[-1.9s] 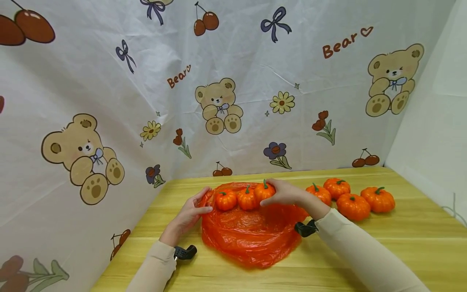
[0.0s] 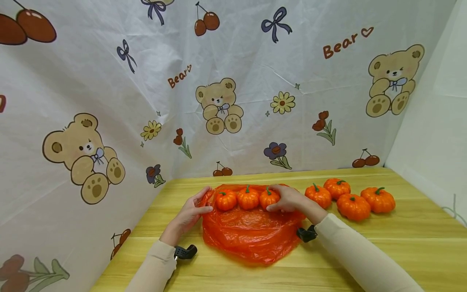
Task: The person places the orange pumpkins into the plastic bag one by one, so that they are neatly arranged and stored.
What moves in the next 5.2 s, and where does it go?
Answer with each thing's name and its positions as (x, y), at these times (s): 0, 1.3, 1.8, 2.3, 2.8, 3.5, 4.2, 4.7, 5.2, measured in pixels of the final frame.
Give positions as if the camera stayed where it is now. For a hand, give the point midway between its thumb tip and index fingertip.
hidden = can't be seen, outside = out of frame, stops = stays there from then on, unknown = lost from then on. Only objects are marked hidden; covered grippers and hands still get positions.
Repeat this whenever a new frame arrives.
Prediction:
right hand: (271, 199) (280, 199) (286, 198) (299, 195) (322, 186) (363, 179) (379, 183) (377, 189) (376, 193)

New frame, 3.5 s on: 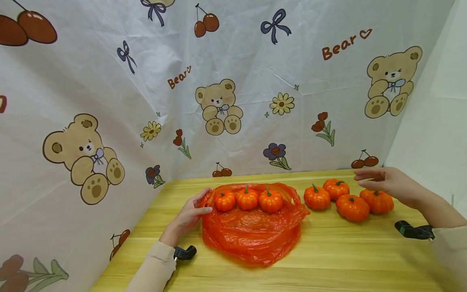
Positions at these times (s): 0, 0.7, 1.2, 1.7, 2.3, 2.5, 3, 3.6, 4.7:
small orange pumpkin: (377, 202) (377, 202) (377, 202) (377, 201) (380, 200) (383, 199) (386, 193) (374, 185) (323, 177)
right hand: (362, 179) (377, 184) (376, 190) (375, 194) (378, 194) (380, 192) (387, 188) (373, 179) (320, 172)

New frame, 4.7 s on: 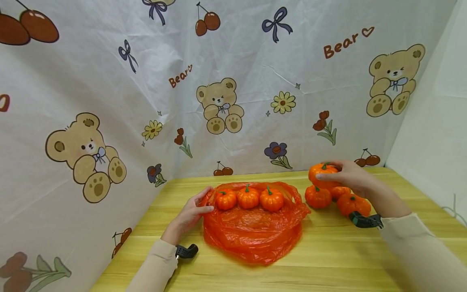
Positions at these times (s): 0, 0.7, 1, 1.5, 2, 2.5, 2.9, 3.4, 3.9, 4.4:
small orange pumpkin: (324, 176) (293, 178) (278, 179) (259, 183) (242, 191) (232, 199) (229, 204) (228, 211) stops
right hand: (321, 171) (289, 174) (275, 176) (255, 183) (239, 191) (229, 198) (225, 203) (225, 209) (229, 213) (233, 211)

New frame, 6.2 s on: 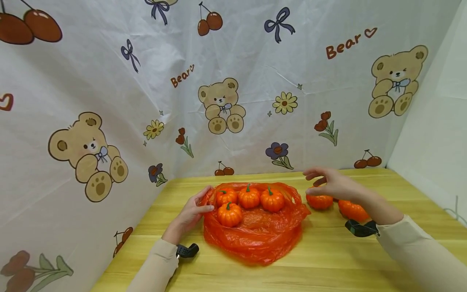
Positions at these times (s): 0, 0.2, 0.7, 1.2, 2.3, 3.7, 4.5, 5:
small orange pumpkin: (354, 210) (354, 210) (354, 210) (354, 210) (354, 210) (355, 209) (352, 205) (342, 197)
right hand: (307, 185) (315, 185) (330, 184) (344, 188) (357, 200) (362, 206) (359, 202) (348, 194)

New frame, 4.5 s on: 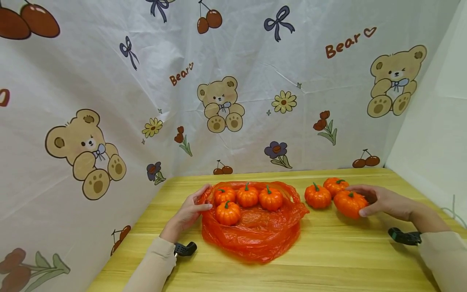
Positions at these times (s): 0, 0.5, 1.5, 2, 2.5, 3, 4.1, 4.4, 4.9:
small orange pumpkin: (351, 204) (341, 196) (316, 185) (301, 185) (286, 185) (272, 191) (254, 205) (252, 207) (253, 212)
right hand: (357, 201) (347, 194) (321, 184) (305, 183) (290, 184) (275, 189) (257, 204) (255, 206) (257, 210)

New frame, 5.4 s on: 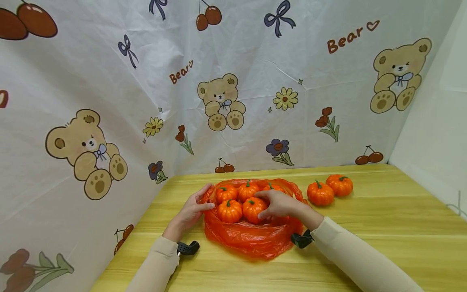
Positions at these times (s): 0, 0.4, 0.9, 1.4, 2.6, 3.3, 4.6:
right hand: (259, 207) (262, 205) (268, 202) (279, 198) (323, 181) (341, 172) (341, 182)

